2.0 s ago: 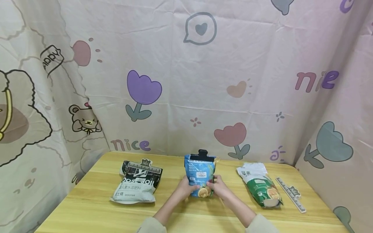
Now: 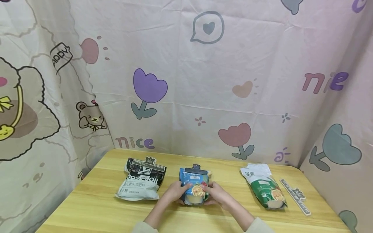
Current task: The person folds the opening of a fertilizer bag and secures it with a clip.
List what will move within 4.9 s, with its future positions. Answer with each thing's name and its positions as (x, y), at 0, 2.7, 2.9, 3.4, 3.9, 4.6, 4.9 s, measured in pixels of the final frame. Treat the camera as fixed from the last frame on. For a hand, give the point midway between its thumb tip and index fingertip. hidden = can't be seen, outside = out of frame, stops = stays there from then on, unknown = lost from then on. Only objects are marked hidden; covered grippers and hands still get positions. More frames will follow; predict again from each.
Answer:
green and white fertilizer bag: (264, 186) (260, 185) (259, 182) (259, 179) (259, 184) (264, 191) (265, 191)
left hand: (185, 189) (256, 199) (254, 198) (250, 198) unknown
right hand: (201, 190) (266, 182) (266, 180) (267, 172) (271, 176) (282, 177) (285, 177)

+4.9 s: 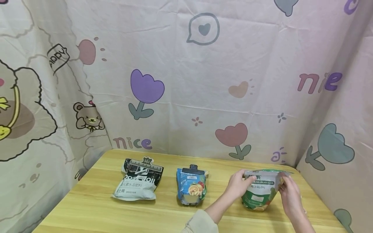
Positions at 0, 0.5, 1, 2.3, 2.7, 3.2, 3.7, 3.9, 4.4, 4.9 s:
right hand: (280, 176) (279, 172) (284, 172) (261, 177) (260, 179) (261, 178) (265, 179) (266, 177) (271, 179) (274, 180)

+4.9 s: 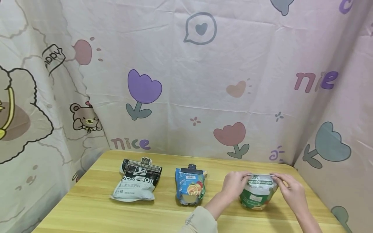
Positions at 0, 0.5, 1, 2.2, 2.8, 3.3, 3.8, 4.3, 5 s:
left hand: (250, 177) (247, 179) (248, 174) (257, 181) (257, 181) (255, 180) (253, 178) stops
right hand: (272, 178) (276, 177) (271, 178) (261, 183) (260, 182) (260, 179) (262, 178) (264, 178) (266, 179)

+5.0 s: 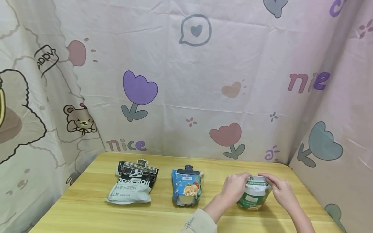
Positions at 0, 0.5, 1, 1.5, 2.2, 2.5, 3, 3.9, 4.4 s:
right hand: (262, 178) (266, 178) (265, 177) (257, 183) (256, 182) (255, 182) (256, 182) (257, 179) (258, 177)

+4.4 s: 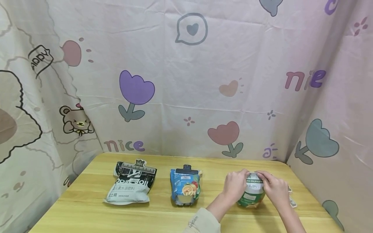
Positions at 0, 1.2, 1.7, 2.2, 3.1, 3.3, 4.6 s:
right hand: (256, 175) (262, 176) (267, 176) (263, 178) (255, 179) (257, 179) (264, 178)

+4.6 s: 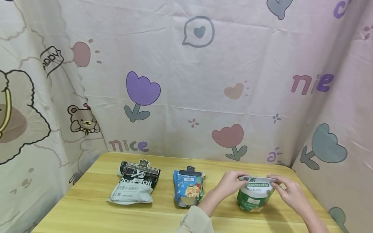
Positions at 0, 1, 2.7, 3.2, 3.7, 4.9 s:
long white and black crown clip: hidden hidden hidden hidden (278, 179) (273, 164)

